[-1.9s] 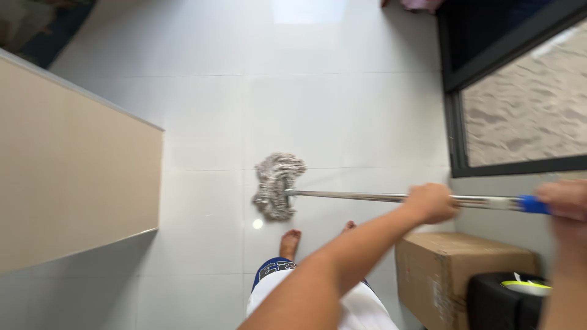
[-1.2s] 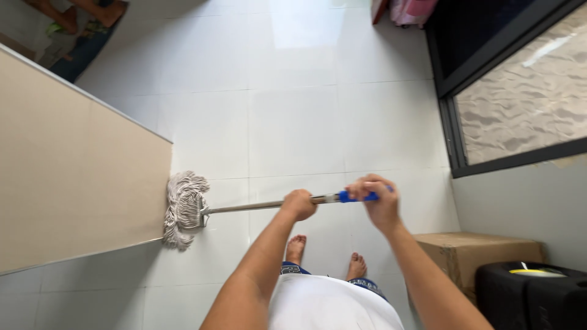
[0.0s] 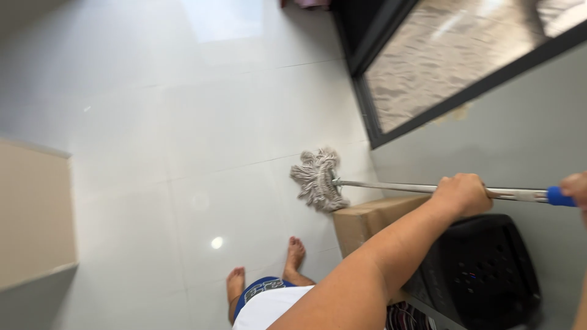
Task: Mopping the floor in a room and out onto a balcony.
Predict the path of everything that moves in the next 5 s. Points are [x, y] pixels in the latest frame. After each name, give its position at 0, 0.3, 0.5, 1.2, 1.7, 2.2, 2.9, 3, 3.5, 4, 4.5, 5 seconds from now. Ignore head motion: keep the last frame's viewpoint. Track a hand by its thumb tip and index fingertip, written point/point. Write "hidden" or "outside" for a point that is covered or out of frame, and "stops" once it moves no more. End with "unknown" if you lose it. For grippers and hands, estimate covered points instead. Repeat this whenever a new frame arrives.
string mop with metal pole and blue grip: [399, 187] [313, 197] [230, 212] [180, 247] [341, 232] [328, 233] [116, 262] [94, 265] [217, 247] [374, 248] [295, 203] [113, 223]
left hand: [485, 197]/[478, 196] [392, 194]/[385, 194] [300, 201]/[298, 204] [260, 235]/[257, 233] [416, 230]/[412, 227] [410, 238]/[408, 233] [206, 233]/[207, 236] [179, 240]/[178, 242] [293, 247]/[291, 245] [447, 283]/[445, 276] [369, 205]/[366, 205] [199, 208]/[198, 209]

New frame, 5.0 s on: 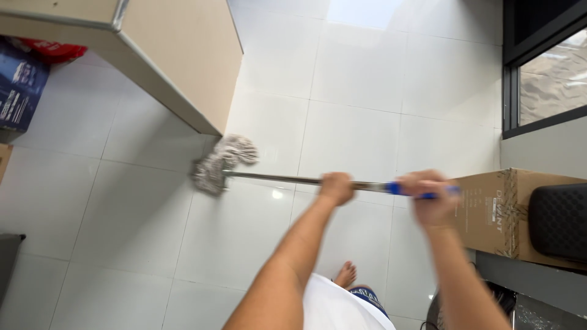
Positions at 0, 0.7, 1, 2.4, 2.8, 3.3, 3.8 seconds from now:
string mop with metal pole and blue grip: [289, 180] [340, 206] [411, 219] [176, 135] [272, 135] [396, 145] [309, 138]
left hand: [352, 188]/[348, 189] [411, 215]/[403, 215] [508, 252]/[498, 248] [242, 192]/[227, 184] [336, 149]/[338, 140] [483, 151]/[477, 149] [371, 140]/[370, 136]
right hand: [428, 186]/[423, 196] [528, 221]/[517, 230] outside [232, 154]/[231, 154] [401, 126]/[391, 133] unknown

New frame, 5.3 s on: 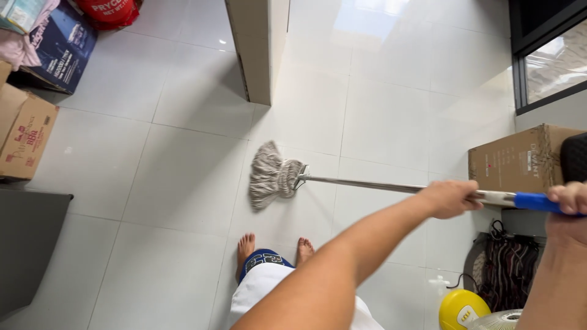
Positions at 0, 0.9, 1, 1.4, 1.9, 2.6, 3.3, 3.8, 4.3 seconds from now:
string mop with metal pole and blue grip: [376, 186] [123, 182] [103, 184] [171, 181] [325, 199] [300, 186] [158, 199] [307, 190] [270, 191]
left hand: [481, 204]/[473, 198] [192, 178]/[186, 173] [175, 189]/[155, 176] [242, 199]/[237, 175] [403, 208]/[396, 203] [371, 184]/[363, 181] [222, 204]/[214, 195] [377, 196]/[372, 195] [330, 201]/[334, 203]
right hand: outside/[581, 213] [184, 185]/[185, 187] [150, 195]/[149, 196] [271, 181]/[269, 191] [551, 200]/[531, 224] [488, 142]/[475, 167] [247, 197]/[246, 197] unknown

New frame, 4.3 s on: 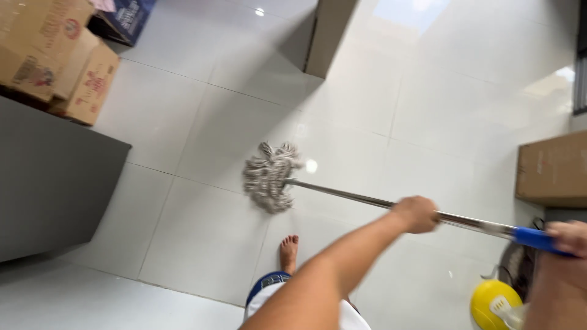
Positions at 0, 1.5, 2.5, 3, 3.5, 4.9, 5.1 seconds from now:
string mop with metal pole and blue grip: [358, 198] [347, 182] [243, 166] [395, 146] [367, 155] [354, 156] [366, 160]
left hand: [429, 222]/[431, 224] [426, 194]/[419, 194] [300, 162]/[295, 164] [491, 145]/[470, 148] [448, 145]/[439, 145] [446, 151]/[430, 150] [462, 155]/[446, 157]

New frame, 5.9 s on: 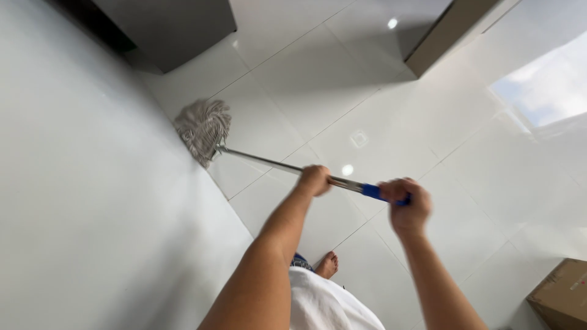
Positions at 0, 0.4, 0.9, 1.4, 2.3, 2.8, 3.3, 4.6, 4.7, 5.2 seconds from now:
string mop with metal pole and blue grip: [275, 164] [353, 202] [274, 172] [206, 122] [396, 208] [362, 206] [218, 105] [406, 252] [386, 237] [245, 156]
left hand: [332, 185]/[326, 184] [439, 213]/[430, 214] [335, 193]/[332, 195] [253, 158]/[247, 139] [479, 264]/[474, 247] [433, 255]/[435, 244] [246, 166]/[235, 143] [469, 309]/[456, 291] [450, 286]/[439, 270] [301, 176]/[292, 171]
right hand: [411, 186]/[405, 198] outside/[577, 223] [427, 203]/[418, 215] [277, 153]/[272, 163] unknown

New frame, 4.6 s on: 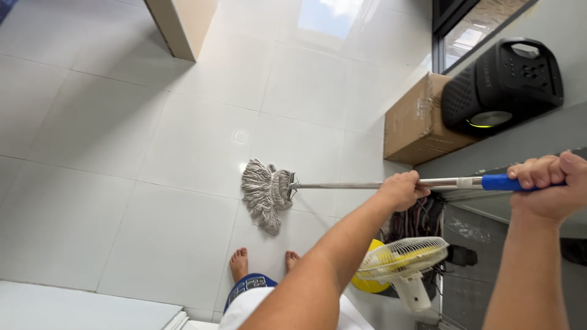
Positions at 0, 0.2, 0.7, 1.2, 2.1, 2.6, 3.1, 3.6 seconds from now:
string mop with metal pole and blue grip: [353, 186] [331, 187] [177, 211] [205, 208] [253, 204] [126, 256] [235, 220] [310, 206]
left hand: [430, 192]/[415, 186] [405, 185]/[392, 180] [245, 192]/[234, 194] [279, 192]/[270, 194] [325, 181]/[319, 183] [201, 229]/[194, 230] [308, 199]/[303, 200] [378, 194]/[375, 189]
right hand: [561, 162]/[556, 190] [525, 148]/[521, 173] [276, 155]/[275, 170] [321, 155]/[320, 171] [416, 135]/[417, 149] [204, 222]/[214, 237] [377, 178]/[371, 198] [471, 208]/[460, 233]

